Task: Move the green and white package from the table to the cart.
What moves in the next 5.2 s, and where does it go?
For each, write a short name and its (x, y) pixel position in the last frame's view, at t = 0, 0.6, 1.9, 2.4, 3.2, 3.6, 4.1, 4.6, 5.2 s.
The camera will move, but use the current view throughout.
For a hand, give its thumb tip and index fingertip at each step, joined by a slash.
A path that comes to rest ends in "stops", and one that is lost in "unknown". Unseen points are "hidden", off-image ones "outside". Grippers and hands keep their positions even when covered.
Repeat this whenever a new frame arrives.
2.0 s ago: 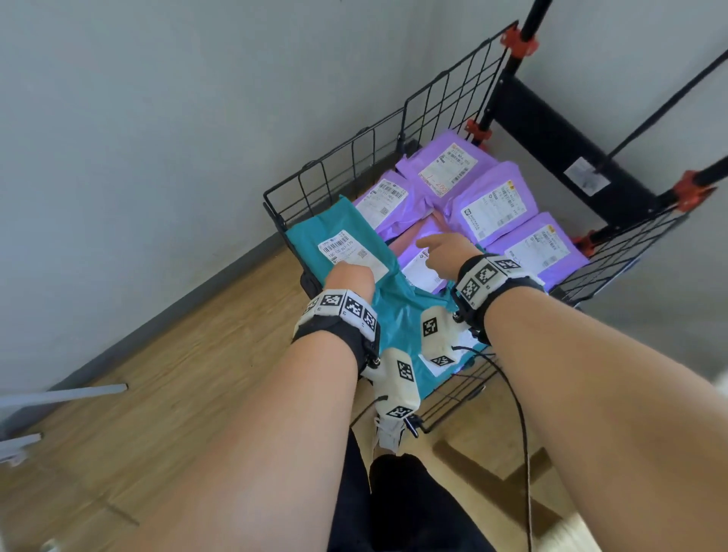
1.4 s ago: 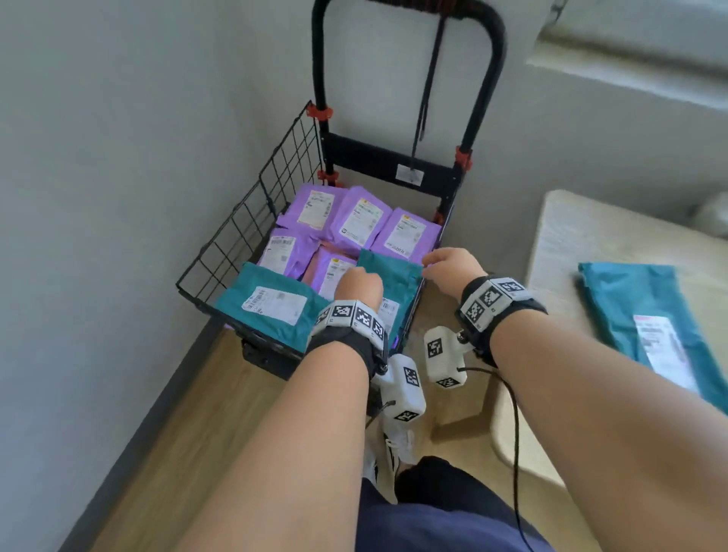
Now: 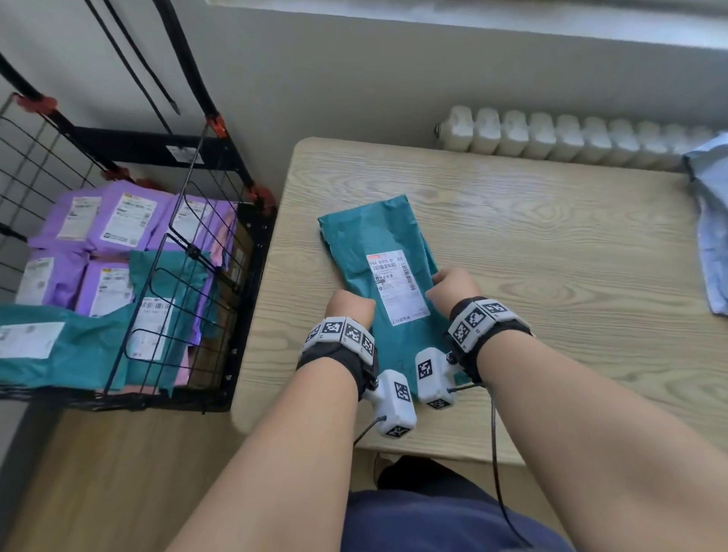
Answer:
teal mailer with red-marked white label: (389, 282) (269, 259) (56, 271) (70, 280) (86, 284) (79, 283) stops
teal mailer with yellow-marked white label: hidden (392, 266) (392, 266) (392, 266) (392, 266) (392, 266) (392, 266) (392, 266) (396, 290)
left hand: (373, 308)/(368, 311) (264, 294)/(255, 302) (48, 312)/(44, 305) (9, 336)/(13, 333) (16, 329)/(24, 329) (13, 297)/(28, 295) (70, 266)/(93, 258) (247, 271)/(261, 260) (364, 306)/(362, 303)
right hand: (433, 293)/(424, 286) (328, 261)/(315, 248) (67, 237)/(54, 241) (56, 271)/(49, 248) (67, 297)/(59, 293) (71, 260)/(65, 255) (156, 254)/(160, 238) (326, 281)/(335, 265) (437, 308)/(444, 296)

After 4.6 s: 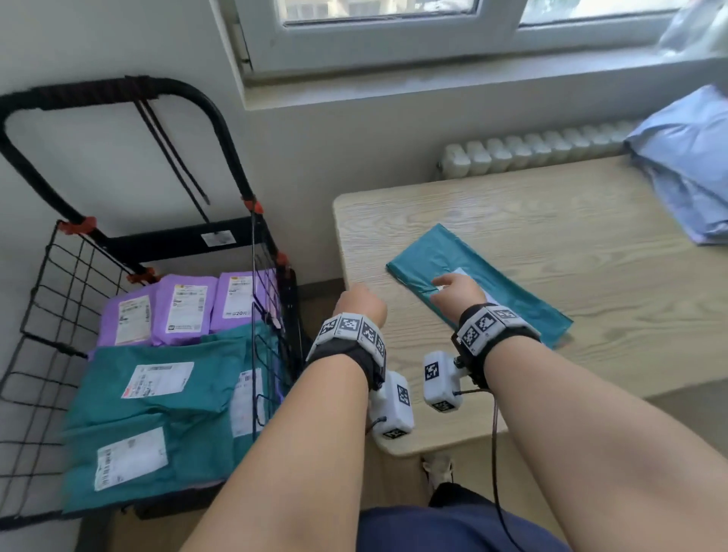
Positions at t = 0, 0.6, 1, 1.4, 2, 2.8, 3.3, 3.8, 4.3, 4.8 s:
teal mailer with yellow-marked white label: (480, 287) (476, 289) (474, 301) (384, 280) (158, 342) (160, 308) (172, 319) stops
left hand: (368, 303)/(366, 295) (455, 312)/(446, 312) (443, 314)/(447, 315) (367, 308)/(372, 309) (137, 385)/(134, 386) (138, 337)/(143, 328) (156, 340)/(149, 338) (120, 336)/(123, 323) (171, 276)/(188, 267) (519, 239)/(512, 216)
right hand: (431, 294)/(426, 282) (509, 297)/(506, 288) (513, 294)/(502, 299) (453, 279)/(440, 275) (252, 332)/(274, 310) (226, 274)/(215, 280) (231, 295)/(226, 290) (196, 295)/(199, 292) (254, 273)/(269, 245) (640, 280)/(647, 239)

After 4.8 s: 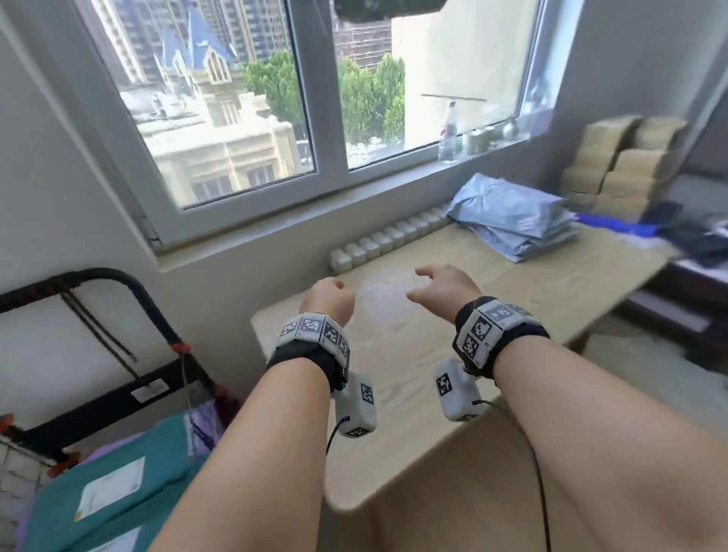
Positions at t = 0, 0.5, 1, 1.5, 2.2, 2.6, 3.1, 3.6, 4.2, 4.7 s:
smaller teal mailer with white label: hidden hidden hidden (575, 186) (531, 187) (529, 190) (505, 212) (457, 253) (420, 265) (413, 289)
light grey mailer with barcode label: (503, 205) (503, 205) (503, 205) (503, 205) (490, 209) (487, 213) (461, 242) (401, 292) (360, 306) (348, 312)
light grey mailer with yellow-marked label: (529, 233) (529, 233) (529, 233) (529, 233) (496, 188) (498, 188) (473, 213) (416, 254) (390, 265) (322, 371)
light grey mailer stack: (526, 249) (526, 249) (526, 249) (526, 249) (532, 263) (530, 270) (513, 307) (468, 365) (423, 384) (396, 375)
left hand: (342, 295)/(341, 284) (542, 255)/(530, 248) (550, 224)/(542, 222) (536, 218)/(526, 213) (524, 231)/(505, 217) (522, 237)/(503, 222) (501, 270)/(483, 254) (444, 331)/(425, 308) (375, 337)/(360, 328) (378, 317)/(356, 314)
right hand: (408, 294)/(410, 271) (607, 254)/(608, 240) (606, 217)/(610, 209) (564, 208)/(563, 205) (525, 219)/(524, 202) (524, 224)/(520, 207) (509, 252)/(499, 233) (458, 301)/(444, 276) (407, 294)/(414, 285) (422, 308)/(414, 311)

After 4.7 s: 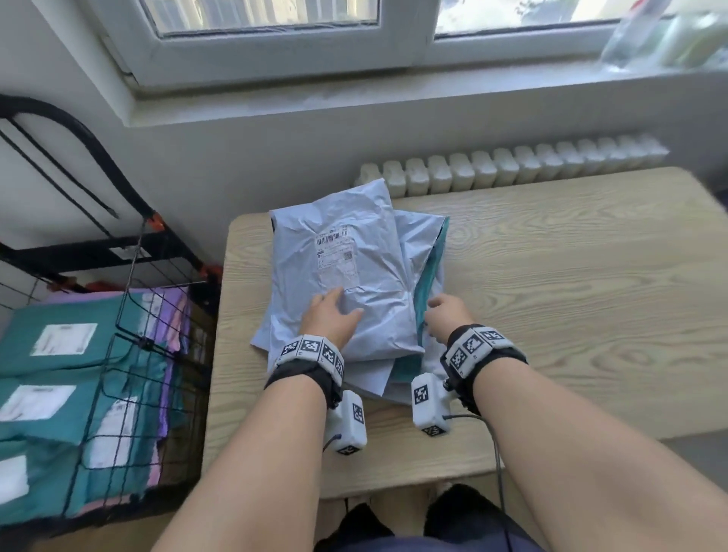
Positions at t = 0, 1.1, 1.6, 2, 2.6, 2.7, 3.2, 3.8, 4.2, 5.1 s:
smaller teal mailer with white label: (425, 290) (509, 187) (394, 227) (187, 355) outside outside outside (60, 349) (57, 340) (98, 339)
light grey mailer with barcode label: (339, 271) (329, 255) stops
left hand: (358, 309)/(337, 285) (410, 299)/(392, 281) (354, 255)/(365, 269) (170, 400)/(174, 380) outside outside outside (7, 375)/(32, 368) outside/(35, 362) (54, 373)/(66, 362)
right hand: (430, 318)/(419, 313) (533, 193)/(517, 190) (458, 208)/(435, 199) (271, 319)/(254, 324) (36, 417)/(34, 415) (25, 403)/(24, 401) (43, 369)/(47, 358) (101, 359)/(112, 350) (84, 367)/(105, 342) (114, 362)/(135, 335)

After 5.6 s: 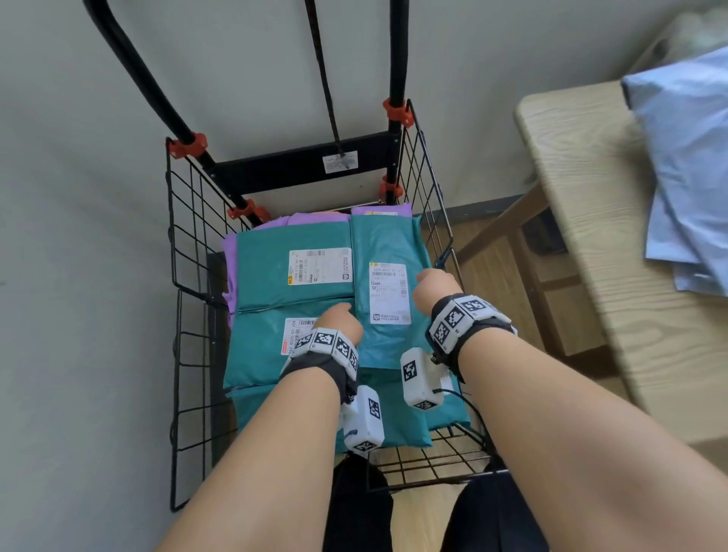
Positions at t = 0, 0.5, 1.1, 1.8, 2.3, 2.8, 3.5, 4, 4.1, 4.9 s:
smaller teal mailer with white label: (389, 290) (395, 262) stops
light grey mailer with barcode label: (688, 142) (688, 142) (688, 142) (692, 176) (637, 162) (432, 217) (304, 273) (298, 288) (299, 288) (255, 284)
left hand: (350, 325)/(352, 311) (420, 252)/(427, 228) (723, 207)/(706, 191) (716, 216)/(688, 210) (661, 199)/(679, 209) (431, 291)/(453, 301) (210, 312)/(221, 296) (204, 331)/(217, 312) (209, 334)/(221, 312) (488, 229)/(467, 188)
right hand: (427, 290)/(422, 288) (541, 257)/(519, 240) outside outside outside (574, 212)/(560, 217) (349, 273)/(348, 282) (328, 280)/(331, 278) (338, 285)/(336, 280) (560, 216)/(537, 212)

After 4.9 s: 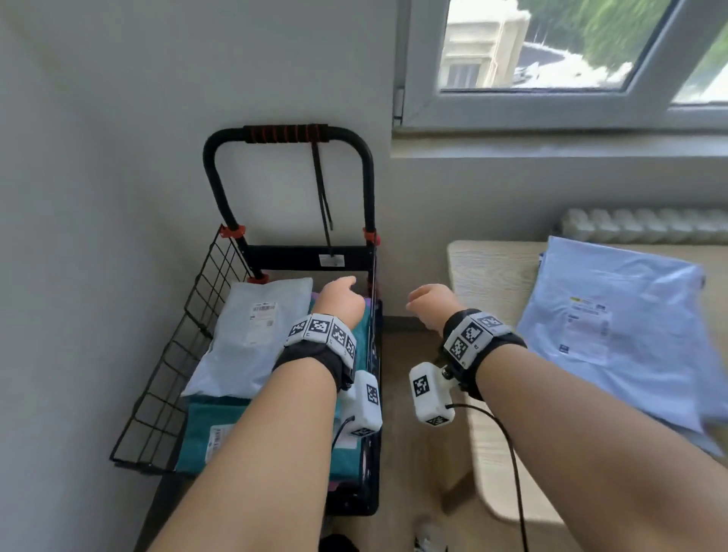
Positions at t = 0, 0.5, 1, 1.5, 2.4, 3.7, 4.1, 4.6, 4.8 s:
light grey mailer with yellow-marked label: (614, 324) (614, 324) (614, 324) (582, 330) (509, 326) (304, 334) (310, 330) stops
left hand: (350, 299)/(352, 277) (474, 291)/(474, 278) (551, 324)/(544, 309) (563, 315)/(545, 303) (461, 318)/(465, 325) (242, 330)/(253, 330) (260, 332)/(272, 324) (274, 329)/(273, 323) (286, 323)/(281, 315)
right hand: (409, 305)/(403, 302) (561, 327)/(554, 323) (673, 348)/(668, 340) (684, 331)/(678, 325) (597, 317)/(581, 317) (343, 312)/(340, 307) (346, 313)/(349, 305) (354, 325)/(356, 311) (358, 317)/(355, 305)

